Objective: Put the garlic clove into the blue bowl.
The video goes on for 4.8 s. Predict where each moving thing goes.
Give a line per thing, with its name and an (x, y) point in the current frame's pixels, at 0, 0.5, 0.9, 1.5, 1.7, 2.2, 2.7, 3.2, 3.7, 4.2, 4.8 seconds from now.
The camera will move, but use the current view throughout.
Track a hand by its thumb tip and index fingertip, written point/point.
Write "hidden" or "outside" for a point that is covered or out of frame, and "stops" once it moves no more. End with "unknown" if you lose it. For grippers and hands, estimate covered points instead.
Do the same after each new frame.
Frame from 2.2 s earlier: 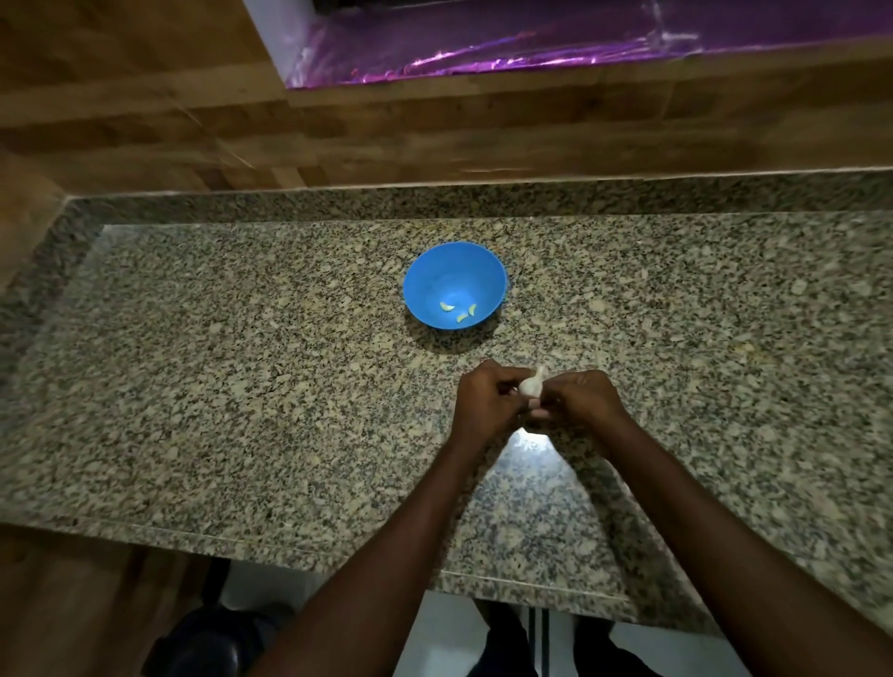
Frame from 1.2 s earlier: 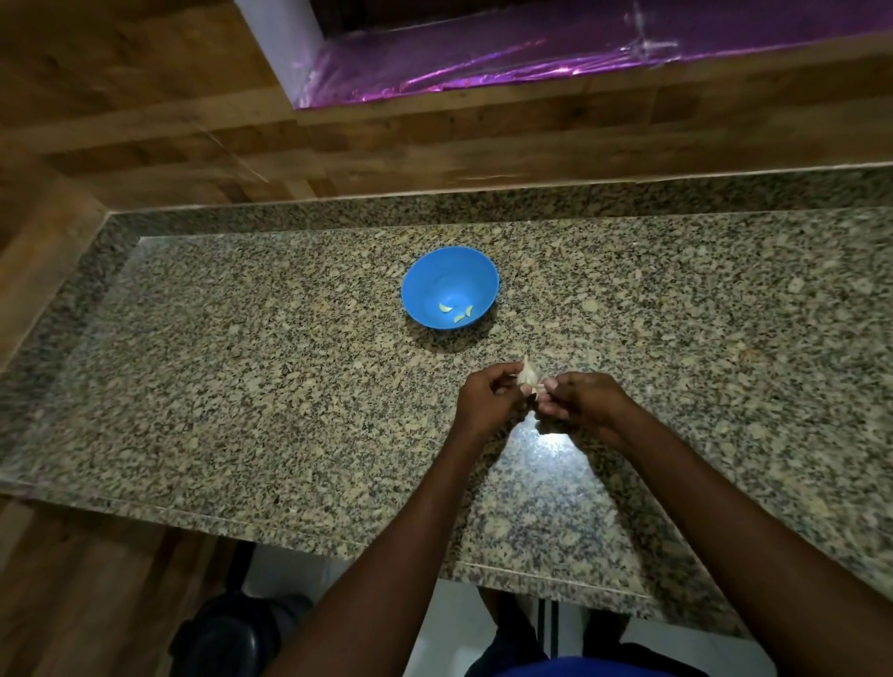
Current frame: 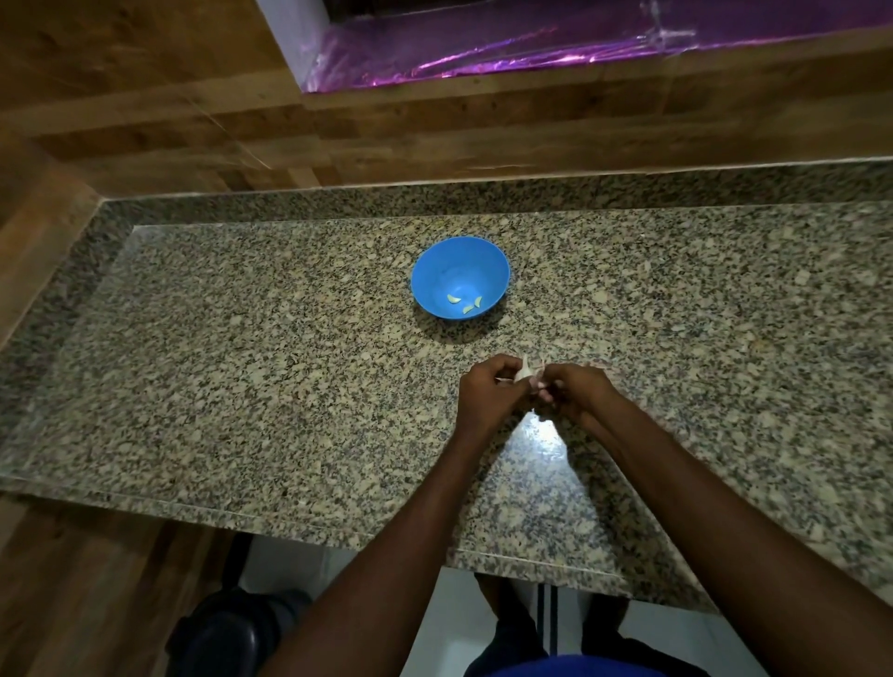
garlic clove: (543, 388) (562, 389) (587, 406) hidden hidden hidden (610, 419) (602, 420) (594, 422) (594, 408) (587, 412)
left hand: (535, 380)/(522, 370) (500, 378)/(506, 348) (540, 423)/(550, 404) (551, 440)/(547, 398) (551, 441)/(547, 400) (551, 443)/(548, 399) (551, 440)/(548, 396) (552, 440)/(549, 396) (585, 419)/(587, 420) (586, 406)/(584, 405) (558, 407)/(567, 404)
right hand: (544, 387)/(537, 386) (564, 403)/(567, 401) (589, 412)/(588, 411) (596, 425)/(601, 420) (582, 403)/(604, 397) (603, 407)/(616, 398) (613, 429)/(623, 423) (606, 398)/(605, 396) (595, 426)/(600, 422) (592, 408)/(601, 416) (586, 409)/(590, 418)

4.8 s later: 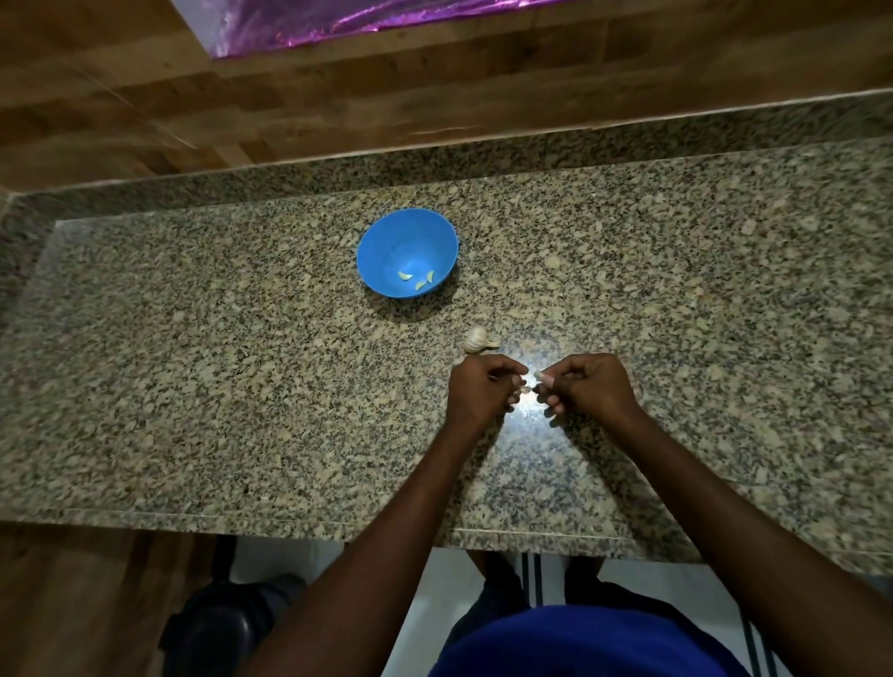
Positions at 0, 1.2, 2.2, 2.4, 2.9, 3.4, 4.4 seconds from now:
left hand: (513, 379)/(522, 375) (543, 370)/(540, 365) (526, 386)/(531, 389) (525, 387)/(532, 387) (516, 389)/(522, 389) (538, 385)/(538, 382) (532, 369)/(531, 365)
right hand: (541, 379)/(545, 387) (553, 369)/(551, 363) (558, 384)/(557, 380) (555, 388)/(553, 388) (554, 375)/(553, 381) (540, 381)/(547, 398) (533, 376)/(537, 385)

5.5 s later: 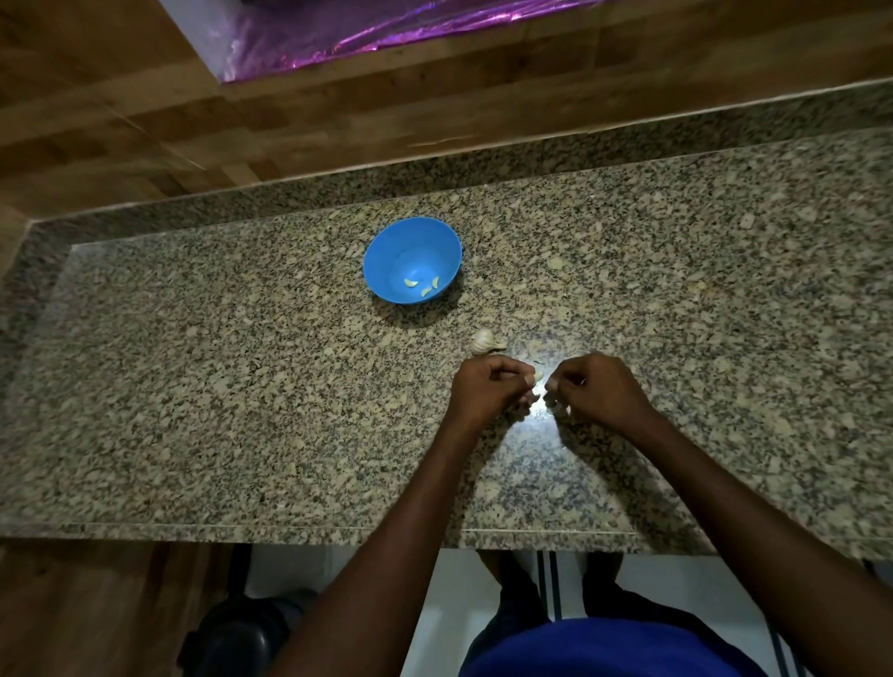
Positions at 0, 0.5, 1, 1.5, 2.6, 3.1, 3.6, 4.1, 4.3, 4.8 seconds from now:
garlic clove: (532, 378) (542, 378) (529, 367) (536, 368) (566, 327) stops
garlic skin scraps: hidden hidden hidden hidden hidden (567, 301) (556, 296) (529, 389) stops
left hand: (532, 380)/(531, 379) (535, 375)/(535, 376) (527, 372)/(528, 363) (529, 379)/(531, 367) (533, 363)/(533, 359) (533, 395)/(536, 392) (549, 304)/(555, 288) (513, 347)/(511, 347) (510, 354)/(514, 351) (508, 396)/(512, 396)
right hand: (552, 382)/(551, 395) (553, 378)/(555, 399) (557, 385)/(550, 396) (562, 379)/(552, 389) (569, 389)/(568, 390) (554, 396)/(566, 395) (580, 392)/(570, 394) stops

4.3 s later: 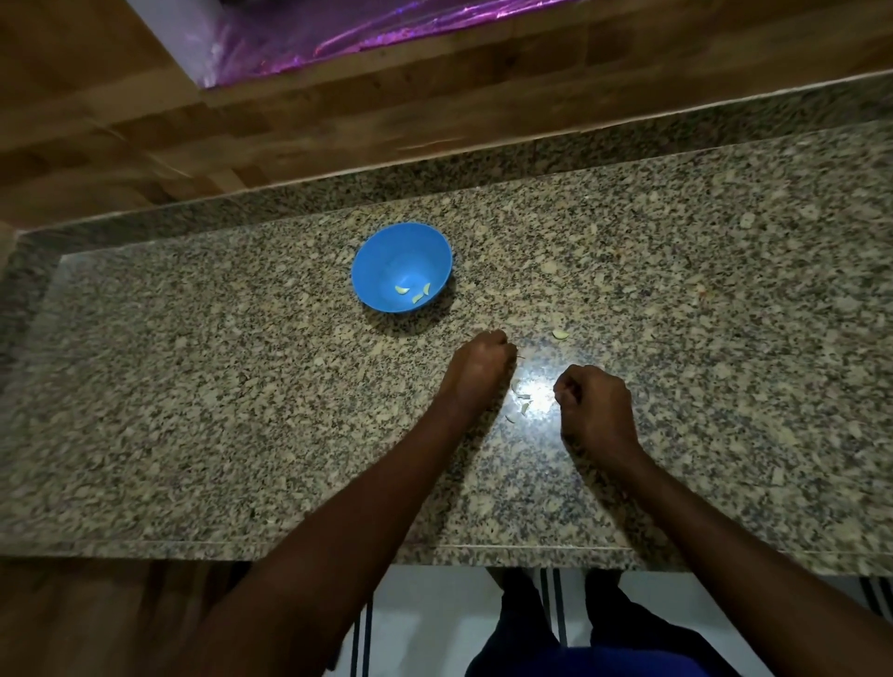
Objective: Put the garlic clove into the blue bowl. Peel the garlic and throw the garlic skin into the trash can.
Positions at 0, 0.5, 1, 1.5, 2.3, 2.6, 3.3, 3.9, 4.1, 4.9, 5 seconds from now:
garlic skin scraps: (523, 401) (523, 401) (525, 412) (528, 424) (210, 609) outside outside outside hidden hidden hidden
left hand: (503, 363)/(507, 359) (501, 407)/(506, 407) (534, 418)/(535, 405) (512, 431)/(524, 431) (191, 637)/(181, 632) outside outside outside outside (46, 674)/(56, 665) (129, 619)/(141, 615)
right hand: (573, 398)/(562, 400) (573, 400)/(562, 402) (574, 403)/(562, 403) (567, 426)/(551, 432) (224, 609)/(220, 605) outside outside (221, 662)/(231, 659) (217, 670)/(222, 667) (111, 619)/(105, 638) (202, 569)/(196, 587)

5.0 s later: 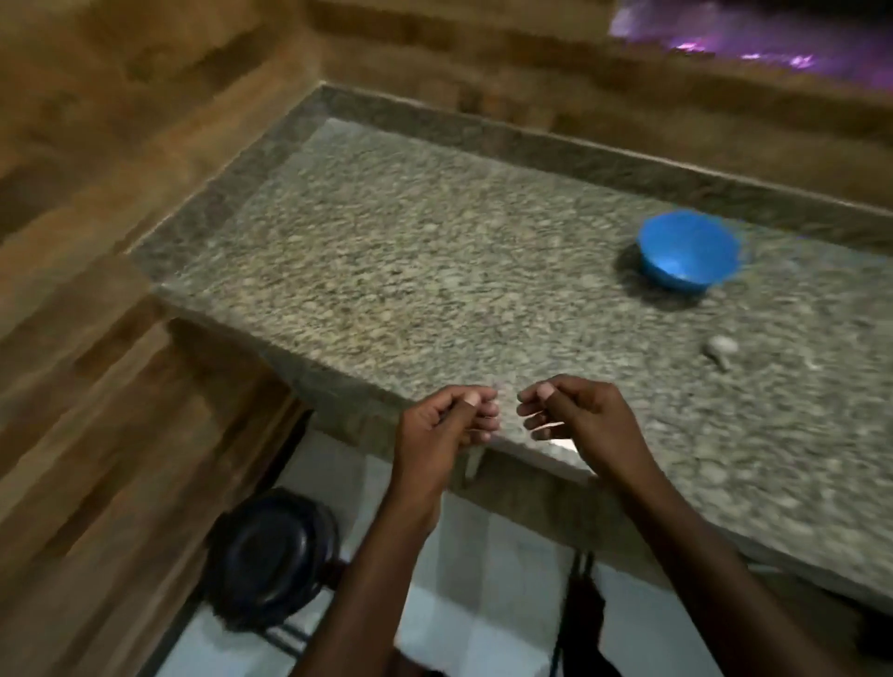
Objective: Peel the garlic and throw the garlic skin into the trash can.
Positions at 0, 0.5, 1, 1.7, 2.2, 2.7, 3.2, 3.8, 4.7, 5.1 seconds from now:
garlic clove: hidden hidden (780, 383) hidden hidden (823, 401) (817, 405) (822, 397) (832, 385) (842, 385)
left hand: (474, 399)/(494, 399) (749, 379)/(769, 381) (752, 395)/(755, 383) (748, 376)/(742, 379) (773, 384)/(789, 388) (814, 400)/(810, 401) (762, 390)/(766, 385) (758, 402)/(764, 384) (827, 384)/(817, 393) (818, 390)/(825, 393)
right hand: (545, 390)/(526, 403) (806, 391)/(793, 392) (829, 360)/(827, 365) (768, 258)/(754, 257) (839, 397)/(830, 404) (820, 403)/(820, 406) (817, 407)/(815, 407) (814, 411)/(813, 407) (827, 393)/(842, 403) (842, 384)/(855, 395)

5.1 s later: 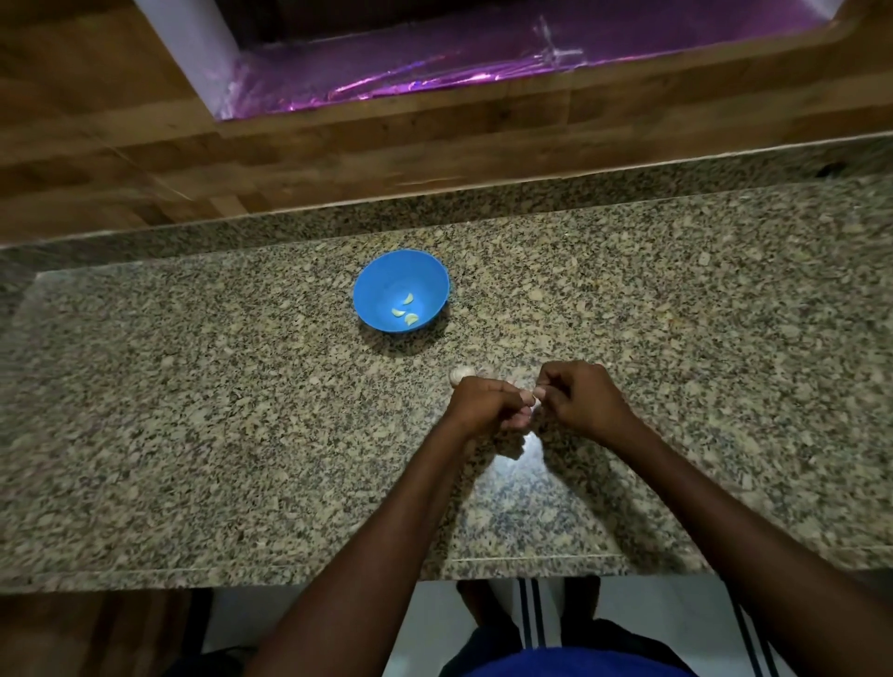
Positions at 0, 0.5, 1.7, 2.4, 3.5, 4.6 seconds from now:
left hand: (527, 402)/(528, 407) (535, 400)/(528, 401) (539, 399)/(543, 396) (528, 395)/(533, 392) (539, 389)/(540, 383) (538, 402)/(540, 399)
right hand: (540, 390)/(547, 401) (546, 397)/(546, 403) (556, 411)/(547, 408) (554, 415)/(558, 415) (546, 388)/(548, 395) (553, 399)/(549, 403)

